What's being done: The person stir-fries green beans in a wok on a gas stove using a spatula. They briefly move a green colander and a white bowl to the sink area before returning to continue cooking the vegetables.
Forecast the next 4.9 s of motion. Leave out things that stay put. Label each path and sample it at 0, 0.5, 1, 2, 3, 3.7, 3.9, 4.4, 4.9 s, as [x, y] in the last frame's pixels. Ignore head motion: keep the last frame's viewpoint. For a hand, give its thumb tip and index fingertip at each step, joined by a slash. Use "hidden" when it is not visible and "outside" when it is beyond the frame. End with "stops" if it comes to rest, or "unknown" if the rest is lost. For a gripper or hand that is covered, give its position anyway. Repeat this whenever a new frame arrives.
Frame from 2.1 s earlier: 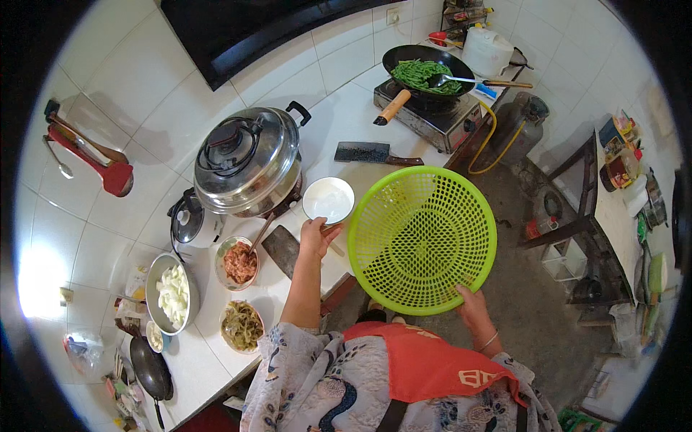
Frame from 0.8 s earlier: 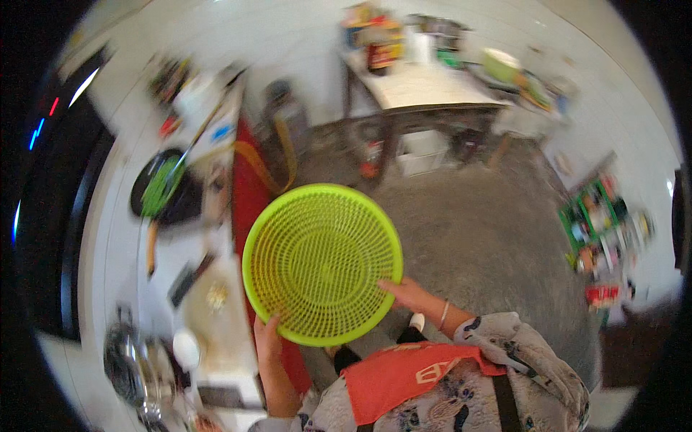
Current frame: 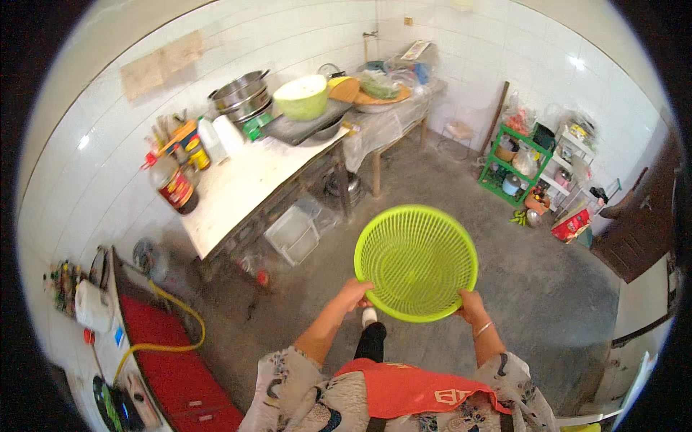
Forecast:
green plastic colander: [416, 264] [437, 199] [432, 149] [355, 81] [292, 66] [278, 67] [284, 67] [298, 86] [306, 106]
small round bamboo lid: [344, 91] [344, 91] [344, 91] hidden [342, 99] [319, 95] [305, 98] [327, 63] [331, 58]
left hand: [372, 284]/[375, 283] [395, 209]/[398, 212] [404, 156]/[404, 160] [350, 90]/[341, 96] [307, 78]/[303, 79] [299, 78]/[294, 81] [307, 76]/[300, 80] [311, 91]/[308, 95] [311, 109]/[313, 116]
right hand: [460, 286]/[454, 287] [471, 230]/[468, 233] [466, 163]/[464, 168] [389, 78]/[386, 81] [346, 87]/[349, 89] [327, 87]/[326, 89] [312, 97]/[310, 101] [335, 66]/[332, 69] [347, 60]/[345, 64]

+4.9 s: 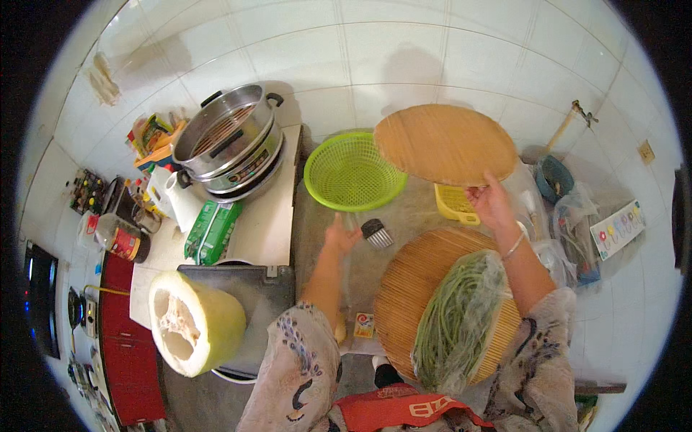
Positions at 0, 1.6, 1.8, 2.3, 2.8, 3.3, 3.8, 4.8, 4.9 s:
small round bamboo lid: [446, 145] [352, 172] [352, 172] [352, 172] [352, 172] [352, 172] [352, 172] hidden hidden
large round bamboo tray: [447, 306] [451, 313] [481, 311] [533, 404] [498, 377] [461, 298] [452, 312] hidden hidden
plastic bag of long beans: [457, 321] [458, 316] [500, 319] [549, 413] [515, 372] [468, 293] [471, 282] hidden hidden
left hand: [342, 215]/[346, 223] [382, 314]/[381, 304] [412, 322]/[407, 306] [492, 409]/[492, 387] [441, 362]/[451, 354] [395, 294]/[396, 291] [372, 331]/[362, 320] outside outside
right hand: [485, 170]/[475, 171] [534, 308]/[519, 309] [572, 312]/[552, 306] [601, 411]/[585, 401] [581, 373]/[560, 364] [536, 288]/[519, 283] [541, 279]/[545, 271] [156, 410]/[161, 410] [144, 402]/[152, 403]

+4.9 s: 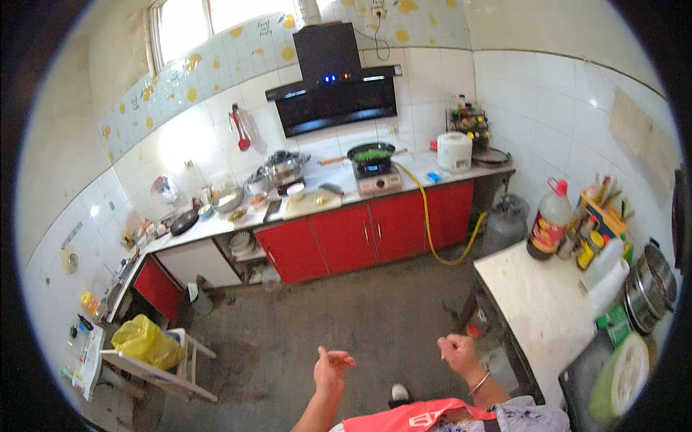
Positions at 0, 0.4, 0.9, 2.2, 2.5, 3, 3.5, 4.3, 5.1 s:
metal spatula with wooden handle: [394, 153] [394, 153] [394, 153] [383, 146] [373, 135] [374, 142] [387, 144] [367, 141] [375, 140]
cut green beans: [371, 154] [371, 154] [371, 154] [368, 157] [357, 138] [360, 144] [365, 151] [364, 149] [361, 143]
left hand: [323, 347]/[344, 353] [330, 282]/[333, 280] [349, 203]/[351, 203] [332, 177]/[331, 170] stops
right hand: [438, 343]/[445, 354] [377, 275]/[374, 270] [391, 172]/[391, 169] [399, 140]/[401, 142] [391, 129]/[389, 128] [389, 138]/[390, 137] [400, 140]/[406, 141] [387, 133]/[379, 138] [391, 134]/[392, 135]

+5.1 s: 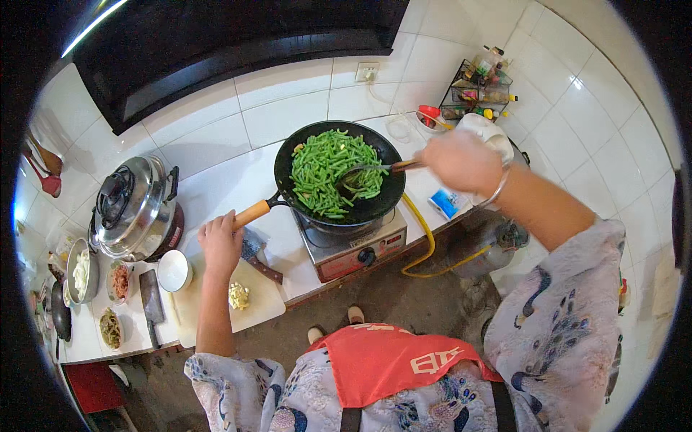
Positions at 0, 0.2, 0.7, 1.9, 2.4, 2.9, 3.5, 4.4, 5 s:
metal spatula with wooden handle: [384, 167] [404, 131] [400, 145] [391, 201] [425, 142] [408, 145] [364, 168] [398, 145] [404, 140]
right hand: [441, 165]/[439, 163] [466, 132]/[450, 127] [460, 141]/[442, 131] [436, 204]/[434, 201] [469, 140]/[473, 145] [466, 149]/[450, 139] [433, 163]/[407, 163] [464, 143]/[454, 140] [458, 140]/[446, 134]

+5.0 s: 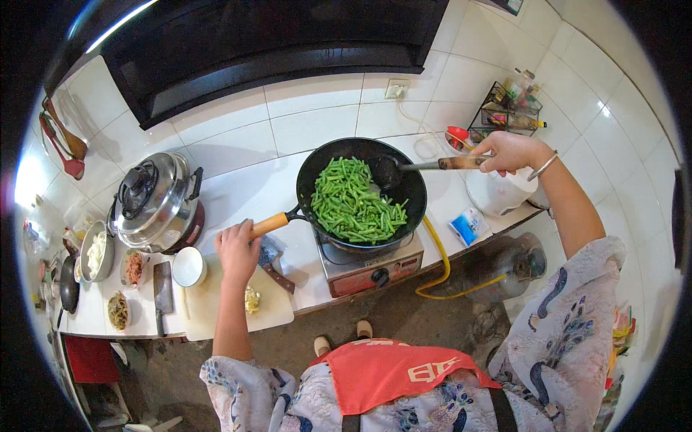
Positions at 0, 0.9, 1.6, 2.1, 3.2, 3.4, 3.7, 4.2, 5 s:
metal spatula with wooden handle: [430, 165] [433, 200] [423, 181] [417, 184] [441, 211] [438, 237] [408, 198] [421, 176] [370, 186]
right hand: [485, 172]/[473, 163] [518, 207]/[490, 202] [488, 185]/[479, 182] [466, 199]/[459, 188] [526, 224]/[497, 211] [514, 241]/[496, 239] [466, 205]/[463, 202] [467, 188]/[466, 186] [440, 185]/[406, 184]

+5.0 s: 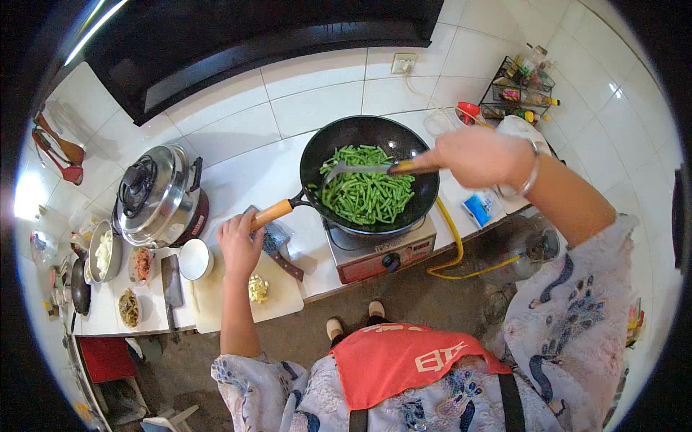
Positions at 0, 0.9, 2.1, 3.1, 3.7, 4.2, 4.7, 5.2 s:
metal spatula with wooden handle: [381, 168] [429, 171] [397, 144] [423, 168] [433, 159] [410, 127] [449, 200] [421, 177]
cut green beans: [365, 187] [362, 175] [368, 182] [359, 175] [364, 173] [369, 178] [370, 190] [363, 174]
right hand: [457, 167]/[421, 166] [492, 173]/[493, 172] [458, 149]/[433, 141] [501, 166]/[489, 163] [489, 172]/[481, 163] [470, 134]/[450, 123] [543, 209]/[505, 199] [483, 181]/[477, 177]

